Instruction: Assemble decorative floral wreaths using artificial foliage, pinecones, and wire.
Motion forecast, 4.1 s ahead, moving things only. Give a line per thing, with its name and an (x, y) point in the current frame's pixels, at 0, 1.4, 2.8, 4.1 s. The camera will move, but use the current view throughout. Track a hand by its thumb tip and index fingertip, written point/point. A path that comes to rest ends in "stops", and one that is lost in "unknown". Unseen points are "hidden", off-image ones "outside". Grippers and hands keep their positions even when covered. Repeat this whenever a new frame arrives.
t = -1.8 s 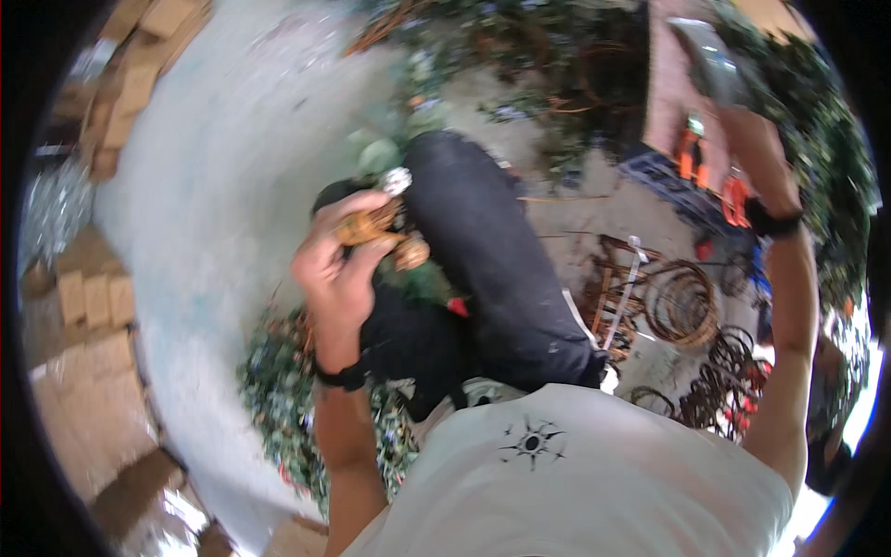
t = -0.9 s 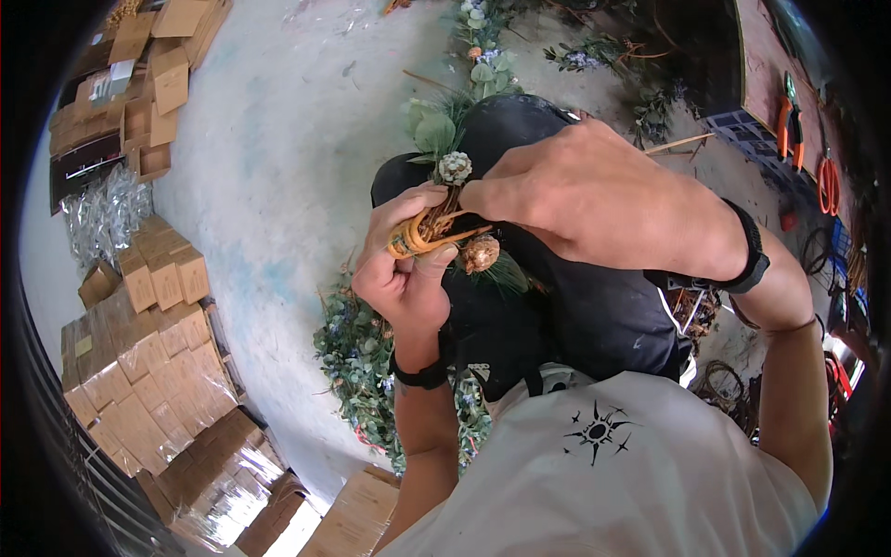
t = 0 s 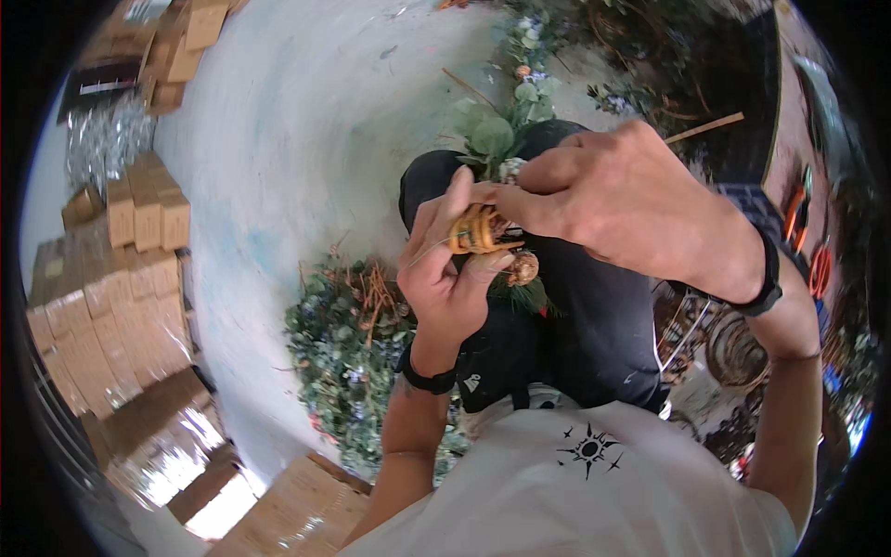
artificial foliage garland with pinecones and looped stem end: (484, 226) (534, 208) stops
left hand: (520, 249)/(467, 176) (545, 243)/(493, 248) (525, 228)/(478, 231) (534, 226)/(506, 237)
right hand: (557, 213)/(505, 198) (591, 186)/(519, 189) (588, 179)/(523, 178) (479, 169)/(461, 159)

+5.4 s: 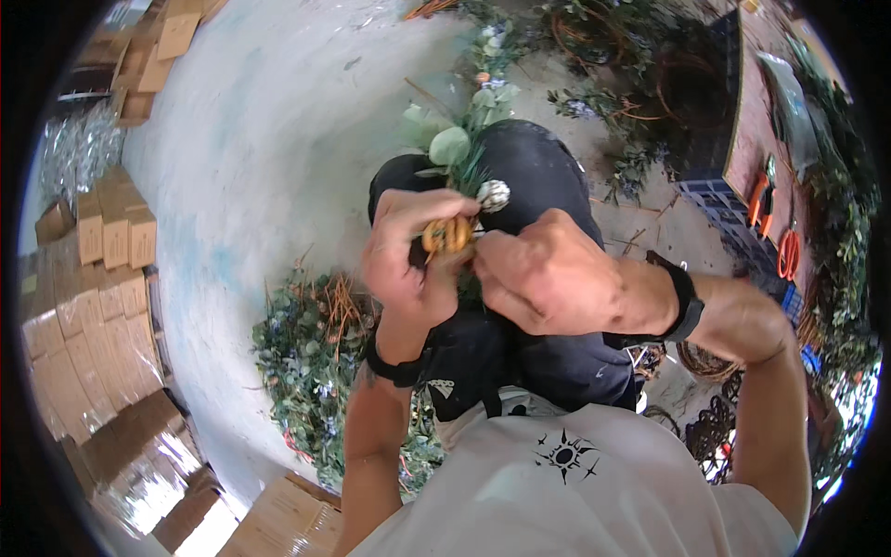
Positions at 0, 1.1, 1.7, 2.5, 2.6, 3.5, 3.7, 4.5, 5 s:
artificial foliage garland with pinecones and looped stem end: (452, 226) (474, 224) (471, 216) (433, 219) (428, 216) (380, 217) (388, 223) (420, 211) (447, 202)
orange and black pliers: (763, 194) (763, 194) (763, 194) (763, 194) (763, 194) (763, 194) (750, 192) (779, 279) (419, 345)
left hand: (468, 232)/(451, 200) (503, 224)/(491, 196) (475, 228)/(467, 195) (477, 245)/(449, 261) (458, 247)/(443, 262) (748, 217)/(731, 179) (737, 213)/(724, 177) (767, 258)/(743, 255) (466, 389)/(481, 336)
right hand: (487, 286)/(506, 270) (436, 216)/(441, 182) (516, 246)/(506, 227) (457, 220)/(436, 198) (457, 226)/(436, 204) (396, 258)/(389, 225) (407, 250)/(389, 217) (451, 228)/(426, 202) (461, 221)/(441, 181)

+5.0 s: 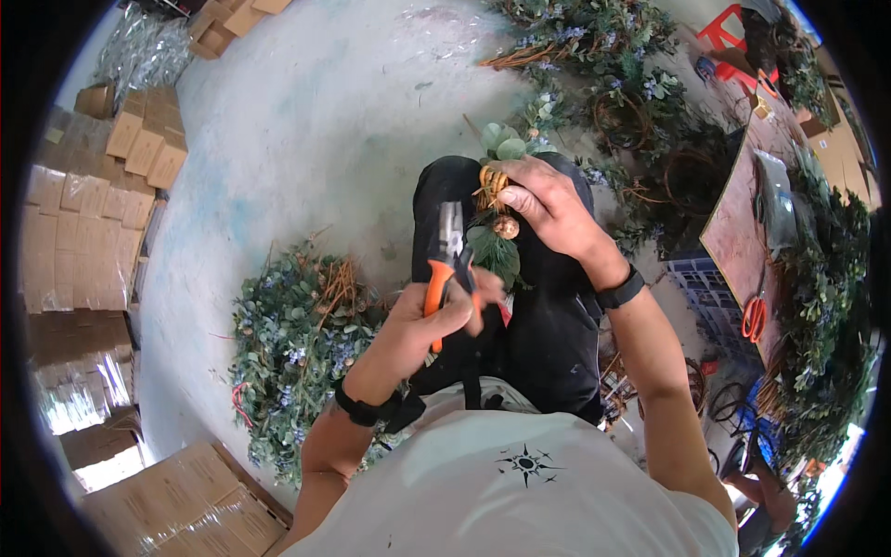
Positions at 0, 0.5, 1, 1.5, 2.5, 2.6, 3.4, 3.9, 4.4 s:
artificial foliage garland with pinecones and looped stem end: (493, 184) (498, 185) (502, 189) (525, 204) (538, 193) (548, 194) (555, 192) (542, 191) (540, 188)
orange and black pliers: (448, 265) (459, 245) (461, 248) (462, 250) (460, 196) (454, 194) (496, 183) (460, 206) (457, 204)
left hand: (472, 318)/(488, 294) (467, 270)/(445, 253) (462, 279)/(450, 269) (462, 291)/(445, 271) (434, 212)/(428, 202) (438, 216)/(433, 206) (509, 211)/(514, 203) (444, 212)/(444, 203) (436, 194)/(425, 206)
right hand: (501, 197)/(492, 170) (502, 202)/(496, 170) (503, 225)/(498, 177) (499, 220)/(500, 197) (529, 216)/(526, 174) (537, 214)/(536, 176) (539, 208)/(544, 178) (534, 207)/(537, 172) (531, 203)/(534, 171)

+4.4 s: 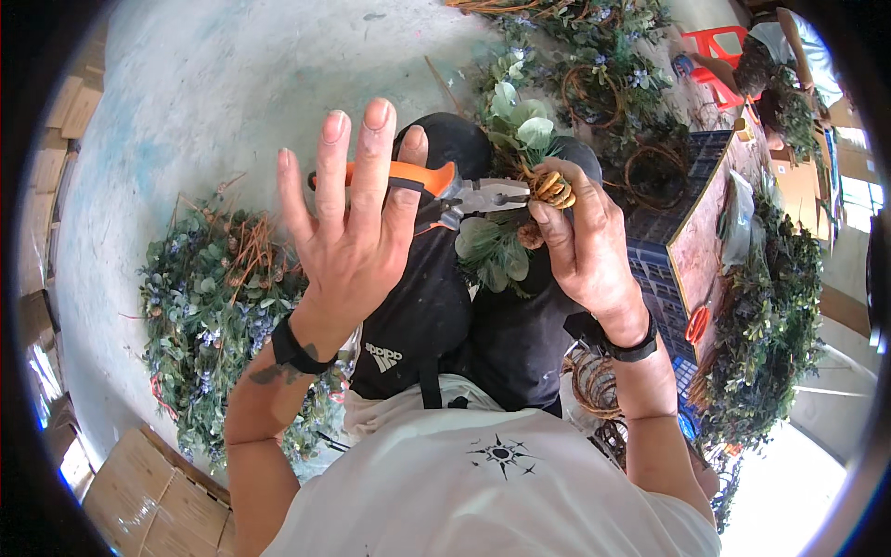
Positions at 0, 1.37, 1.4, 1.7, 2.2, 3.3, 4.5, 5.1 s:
artificial foliage garland with pinecones and looped stem end: (547, 187) (547, 185) (546, 185) (549, 188) (544, 181) (545, 186) (530, 192) (508, 175)
orange and black pliers: (443, 195) (441, 196) (444, 197) (453, 202) (446, 198) (447, 199) (513, 169) (454, 239)
left hand: (406, 171)/(388, 184) (403, 208)/(420, 163) (407, 211)/(427, 165) (419, 207)/(429, 180) (412, 255)/(402, 259) (404, 185)/(402, 176) (511, 188)/(493, 174) (476, 274)/(485, 252)
right hand: (533, 203)/(544, 163) (531, 212)/(542, 161) (531, 211)/(542, 160) (532, 214)/(541, 161) (526, 211)/(537, 158) (528, 215)/(540, 159) (519, 213)/(519, 170) (512, 203)/(507, 155)

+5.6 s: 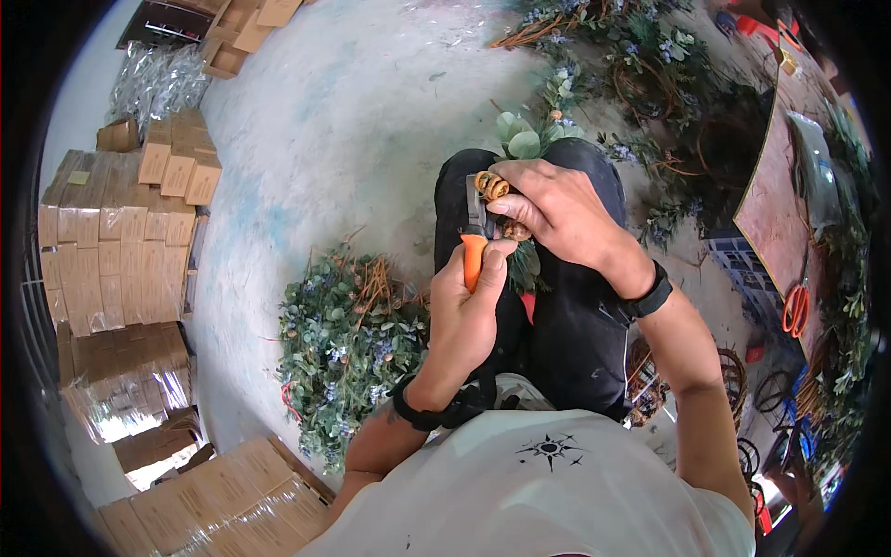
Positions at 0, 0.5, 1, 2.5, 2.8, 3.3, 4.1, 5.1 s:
artificial foliage garland with pinecones and looped stem end: (494, 185) (489, 185) (488, 185) (518, 187) (510, 185) (472, 195) (529, 176) (510, 188)
orange and black pliers: (475, 237) (468, 233) (467, 234) (488, 247) (497, 256) (416, 264) (488, 243) (492, 249)
left hand: (497, 251)/(507, 249) (489, 248)/(503, 251) (479, 242)/(474, 234) (492, 263)/(478, 241) (503, 270)/(489, 239) (438, 264)/(449, 278) (497, 258)/(485, 228) (499, 260)/(482, 234)
right hand: (497, 206)/(497, 172) (489, 206)/(493, 171) (488, 210)/(494, 172) (516, 205)/(517, 168) (510, 206)/(508, 169) (477, 216)/(483, 179) (522, 203)/(522, 175) (508, 212)/(508, 172)

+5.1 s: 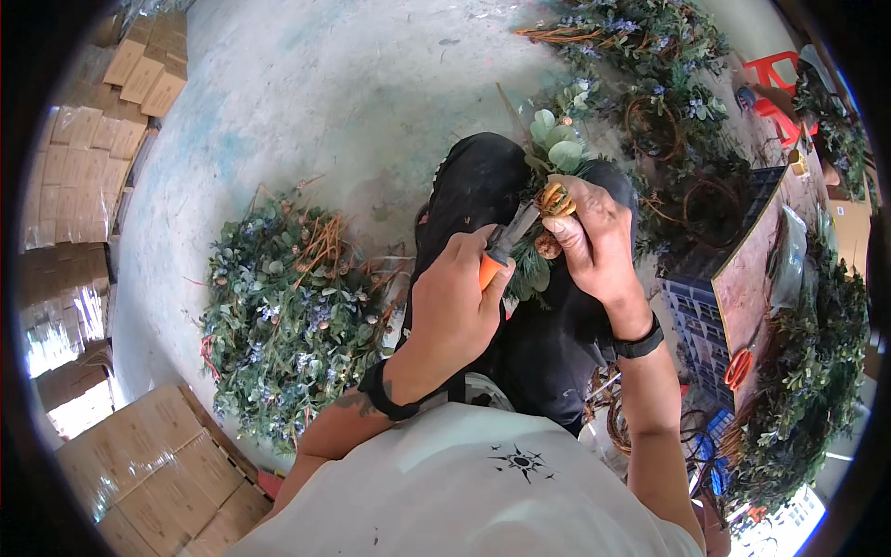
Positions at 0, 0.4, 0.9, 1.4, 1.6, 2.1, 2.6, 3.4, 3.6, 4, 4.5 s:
artificial foliage garland with pinecones and looped stem end: (554, 198) (555, 199) (559, 200) (565, 201) (565, 201) (576, 206) (570, 201) (557, 198) (557, 198) (550, 198) (540, 198)
orange and black pliers: (501, 251) (503, 252) (487, 265) (523, 261) (522, 258) (530, 260) (524, 247) (563, 302) (603, 316) (711, 206) (649, 193)
left hand: (507, 264)/(492, 231) (511, 264)/(491, 250) (512, 281)/(519, 292) (538, 275)/(534, 284) (538, 274)/(534, 284) (549, 282)/(535, 301) (534, 268)/(528, 272) (556, 348)/(566, 241) (577, 348)/(589, 249) (543, 212)/(545, 177) (525, 200)/(531, 164)
right hand: (540, 221)/(550, 178) (542, 223)/(551, 181) (554, 217)/(558, 178) (556, 219)/(560, 181) (554, 220)/(559, 181) (563, 224)/(564, 186) (562, 220)/(564, 181) (538, 362)/(562, 259) (571, 348)/(602, 263) (664, 224)/(690, 153) (634, 235)/(655, 167)

